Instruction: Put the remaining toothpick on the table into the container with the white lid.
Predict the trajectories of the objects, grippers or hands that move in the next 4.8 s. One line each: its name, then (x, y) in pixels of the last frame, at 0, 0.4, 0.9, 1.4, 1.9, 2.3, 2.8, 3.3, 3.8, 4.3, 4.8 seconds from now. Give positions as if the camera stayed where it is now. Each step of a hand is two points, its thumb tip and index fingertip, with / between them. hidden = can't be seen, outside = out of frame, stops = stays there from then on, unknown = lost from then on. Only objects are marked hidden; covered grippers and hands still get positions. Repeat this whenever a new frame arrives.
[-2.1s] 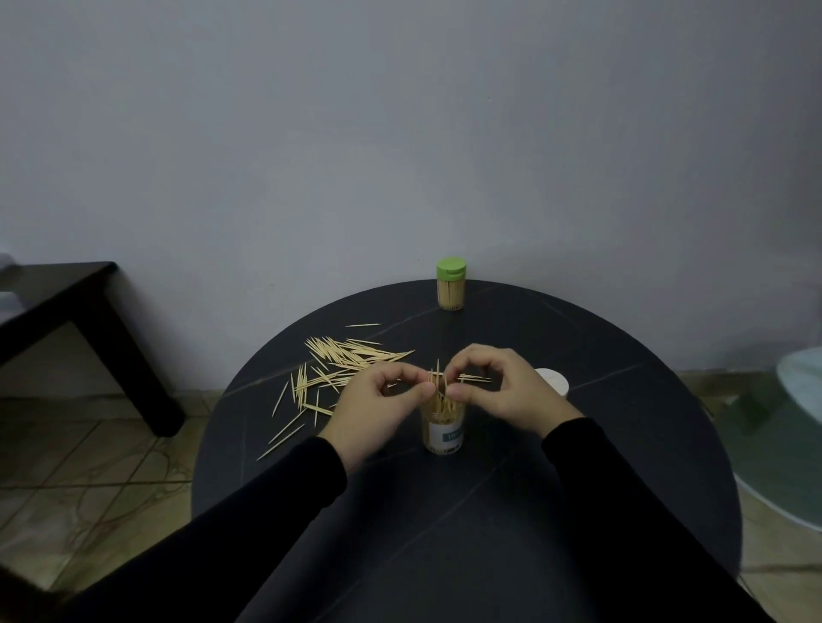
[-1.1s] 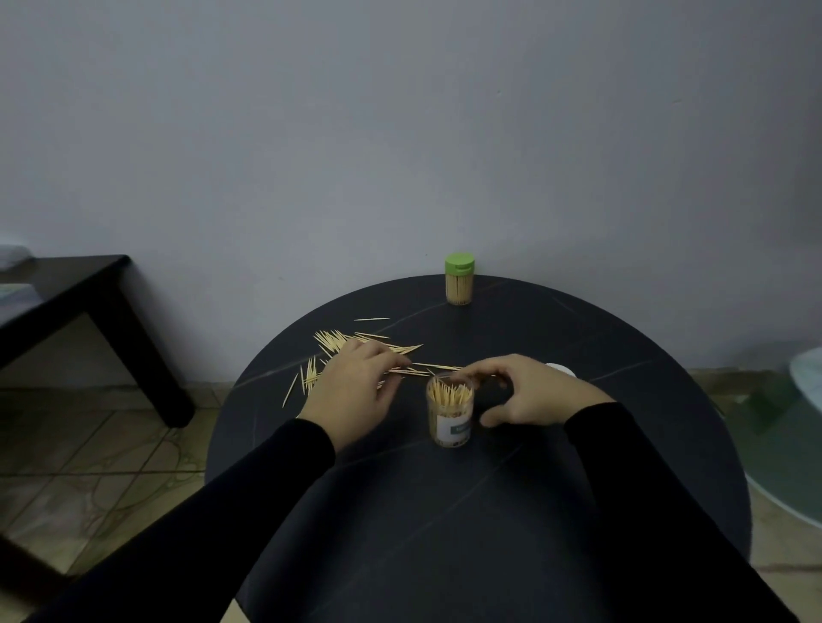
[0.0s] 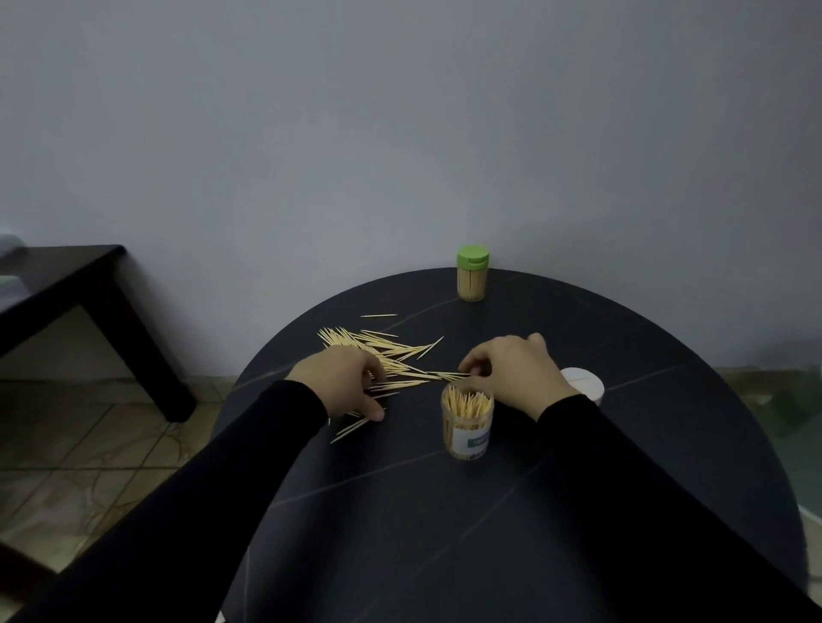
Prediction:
small bunch of toothpicks: hidden hidden hidden hidden (407, 365) (404, 363) (409, 347) (442, 327) (463, 380) (465, 399) hidden
small bunch of toothpicks: hidden hidden hidden hidden (440, 362) (449, 358) (466, 342) (486, 336) (477, 385) (475, 393) hidden
left hand: (383, 411)/(385, 376) (405, 386)/(399, 365) (400, 361)/(401, 354) (394, 361)/(391, 361) (401, 362)/(394, 356) (398, 352)/(394, 353) (398, 347)/(395, 353) (445, 331)/(447, 331) (466, 388)/(464, 384) (465, 367)/(466, 343) (463, 394)/(473, 386)
right hand: (452, 375)/(458, 362) (435, 353)/(430, 345) (428, 347)/(420, 344) (428, 353)/(424, 351) (440, 353)/(437, 347) (446, 351)/(444, 343) (468, 343)/(462, 340) (479, 345)/(475, 332) (473, 378)/(463, 371) (470, 433)/(461, 395) (469, 434)/(458, 392)

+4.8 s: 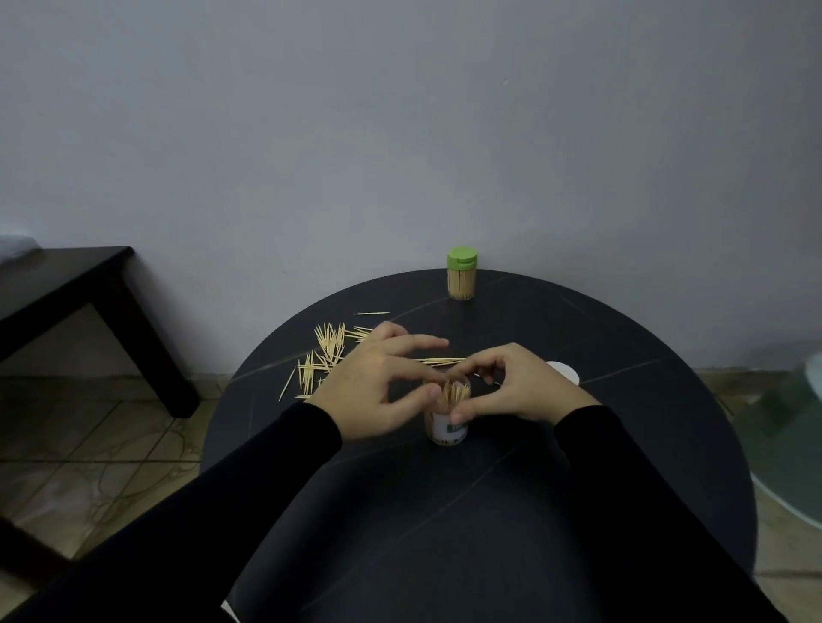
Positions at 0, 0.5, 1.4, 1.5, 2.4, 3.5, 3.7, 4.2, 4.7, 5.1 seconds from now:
small bunch of toothpicks: hidden hidden (400, 361) (401, 363) (406, 323) (443, 377) hidden hidden hidden hidden
small bunch of toothpicks: hidden hidden (431, 366) (434, 368) (456, 328) hidden hidden hidden hidden hidden
left hand: (440, 382)/(452, 376) (382, 381)/(378, 367) (392, 354)/(390, 354) (393, 352)/(391, 354) (409, 321)/(411, 322) (439, 367)/(449, 345) (436, 407)/(449, 363) (445, 409)/(459, 372) (362, 339)/(353, 328) (332, 333)/(303, 349)
right hand: (446, 420)/(438, 382) (478, 369)/(478, 356) (442, 350)/(439, 348) (443, 351)/(439, 350) (455, 329)/(448, 325) (436, 420)/(438, 372) (438, 412)/(438, 367) (435, 410)/(434, 370) (426, 344)/(424, 336) (380, 317)/(380, 305)

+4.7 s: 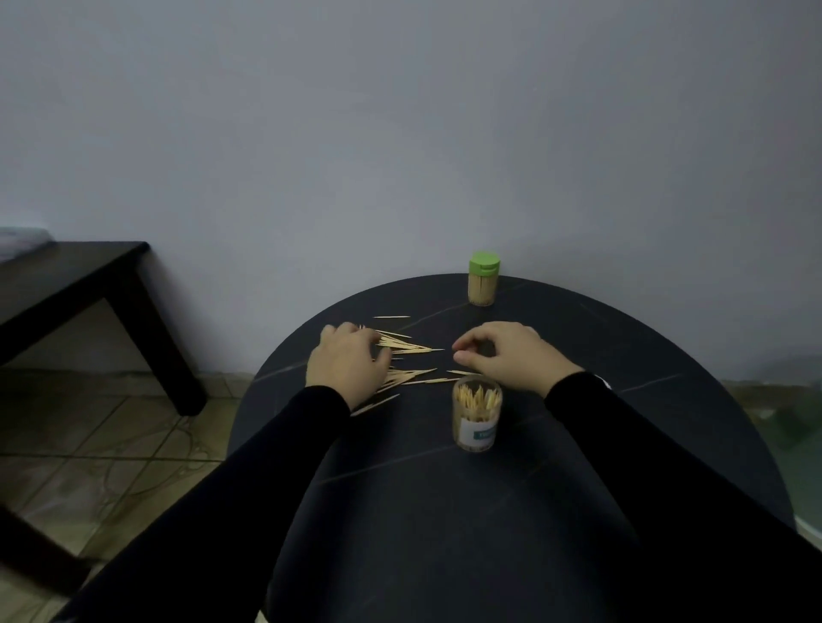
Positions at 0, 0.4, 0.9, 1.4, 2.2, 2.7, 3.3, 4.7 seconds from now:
pile of loose toothpicks: (396, 360) (396, 360) (379, 359) (399, 369) (394, 370) (421, 371) (434, 372) (372, 397)
small bunch of toothpicks: hidden hidden hidden hidden hidden hidden (420, 371) (468, 359)
small bunch of toothpicks: hidden hidden hidden hidden hidden hidden (463, 370) (490, 367)
left hand: (387, 342)/(377, 332) (354, 335)/(323, 351) (370, 332)/(367, 338) (392, 355)/(392, 359) (390, 375)/(372, 364) (411, 364)/(408, 361) (418, 357)/(415, 356) (474, 366)/(479, 358)
right hand: (453, 350)/(450, 342) (402, 321)/(401, 308) (379, 342)/(379, 327) (419, 357)/(416, 354) (423, 368)/(415, 361) (439, 363)/(437, 356) (464, 360)/(464, 356) (483, 363)/(477, 357)

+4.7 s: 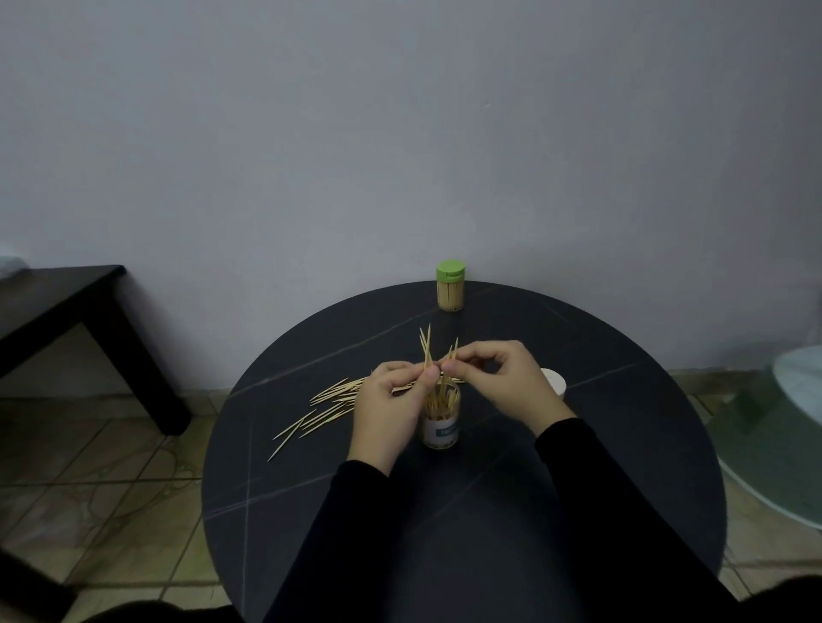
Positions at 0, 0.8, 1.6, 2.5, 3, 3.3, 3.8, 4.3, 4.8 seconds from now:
small bunch of toothpicks: (429, 362) (440, 386) hidden hidden hidden hidden hidden hidden hidden
small bunch of toothpicks: (448, 369) (451, 390) hidden hidden hidden hidden hidden hidden hidden
small bunch of toothpicks: hidden hidden hidden hidden hidden hidden (433, 372) (443, 376) (450, 357)
left hand: (434, 368)/(439, 361) (434, 377)/(441, 350) (447, 406)/(458, 383) (442, 394)/(447, 401) (442, 354)/(450, 347) (411, 387)/(416, 383) (422, 377)/(415, 355) (425, 367)/(419, 367) (412, 361)/(412, 358)
right hand: (442, 365)/(437, 360) (438, 430)/(434, 388) (456, 416)/(450, 377) (476, 411)/(476, 369) (463, 439)/(450, 381) (472, 377)/(456, 356) (435, 366)/(429, 354) (449, 362)/(447, 363) (460, 352)/(456, 352)

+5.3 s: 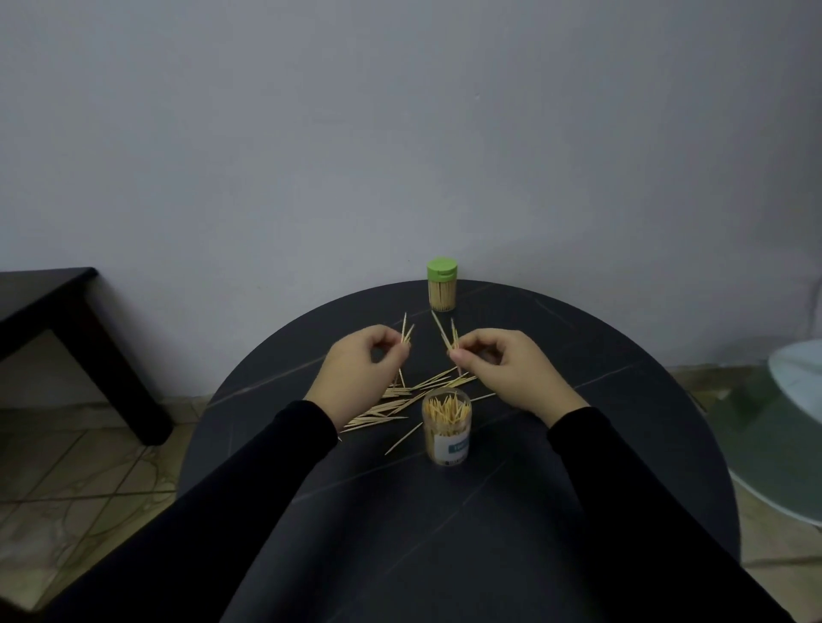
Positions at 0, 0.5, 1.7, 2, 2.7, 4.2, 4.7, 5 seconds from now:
small bunch of toothpicks: (403, 347) (437, 380) hidden hidden hidden hidden hidden hidden
small bunch of toothpicks: (451, 344) (451, 382) hidden hidden hidden hidden hidden hidden
left hand: (406, 341)/(408, 347) (440, 382)/(450, 378) (459, 414)/(459, 404) (480, 422)/(481, 399) (430, 376)/(430, 366) (397, 377)/(394, 377) stops
right hand: (448, 354)/(444, 352) (449, 393)/(448, 388) (438, 450)/(427, 410) (452, 438)/(443, 415) (444, 443)/(433, 405) (437, 371)/(430, 366) (441, 371)/(440, 370) (442, 368)/(441, 365)

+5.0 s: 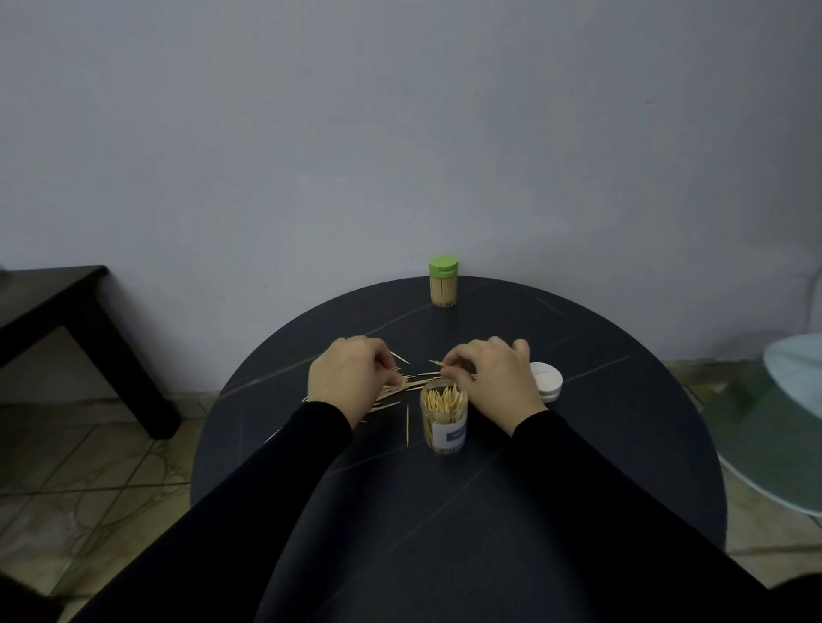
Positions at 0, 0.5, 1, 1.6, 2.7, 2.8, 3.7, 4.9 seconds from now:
small bunch of toothpicks: (399, 378) (428, 339) (440, 389) hidden hidden hidden hidden hidden
small bunch of toothpicks: (442, 365) (464, 345) (451, 390) hidden hidden hidden hidden hidden
small bunch of toothpicks: hidden hidden hidden (443, 376) (438, 379) (439, 364) (452, 354) (454, 385)
left hand: (402, 370)/(393, 369) (429, 324)/(426, 317) (445, 379)/(444, 380) (427, 357)/(446, 341) (432, 372)/(440, 357) (431, 358)/(437, 351) (454, 365)/(465, 322) (438, 378)/(454, 369)
right hand: (443, 359)/(442, 357) (455, 348)/(455, 336) (449, 376)/(443, 373) (456, 424)/(456, 382) (468, 411)/(478, 381) (469, 411)/(478, 381) (456, 411)/(471, 388) (454, 412)/(469, 386)

